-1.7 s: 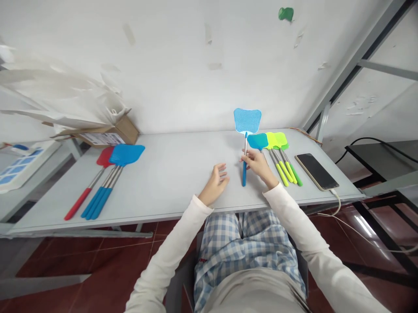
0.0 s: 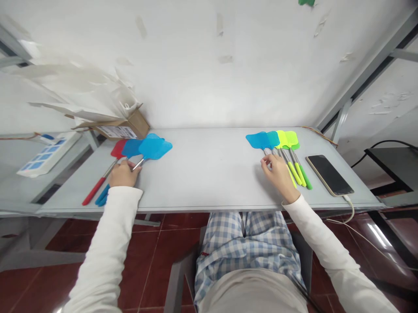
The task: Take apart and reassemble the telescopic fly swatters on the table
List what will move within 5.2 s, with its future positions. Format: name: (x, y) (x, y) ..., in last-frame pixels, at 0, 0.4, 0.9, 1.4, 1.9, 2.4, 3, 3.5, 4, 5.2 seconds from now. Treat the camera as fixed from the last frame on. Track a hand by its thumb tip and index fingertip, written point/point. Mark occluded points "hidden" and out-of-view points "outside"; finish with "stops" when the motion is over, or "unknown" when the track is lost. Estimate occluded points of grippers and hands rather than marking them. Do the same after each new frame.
blue mesh fly swatter head: (166, 142) (236, 125) (277, 122) (305, 110) (265, 123) (264, 125) (266, 122) (276, 116) (274, 121) (279, 117)
metal swatter handle with blue grip: (139, 171) (187, 157) (235, 158) (212, 164) (222, 164) (221, 163) (221, 162) (235, 164) (233, 157) (231, 154)
right hand: (264, 161)/(262, 163) (235, 154)/(231, 148) (260, 131)/(254, 137) (299, 113)/(283, 116) (256, 131)/(244, 131) (254, 132)/(246, 131) (250, 137)/(238, 140) (260, 132)/(249, 134) (256, 132)/(249, 140) (266, 124)/(255, 131)

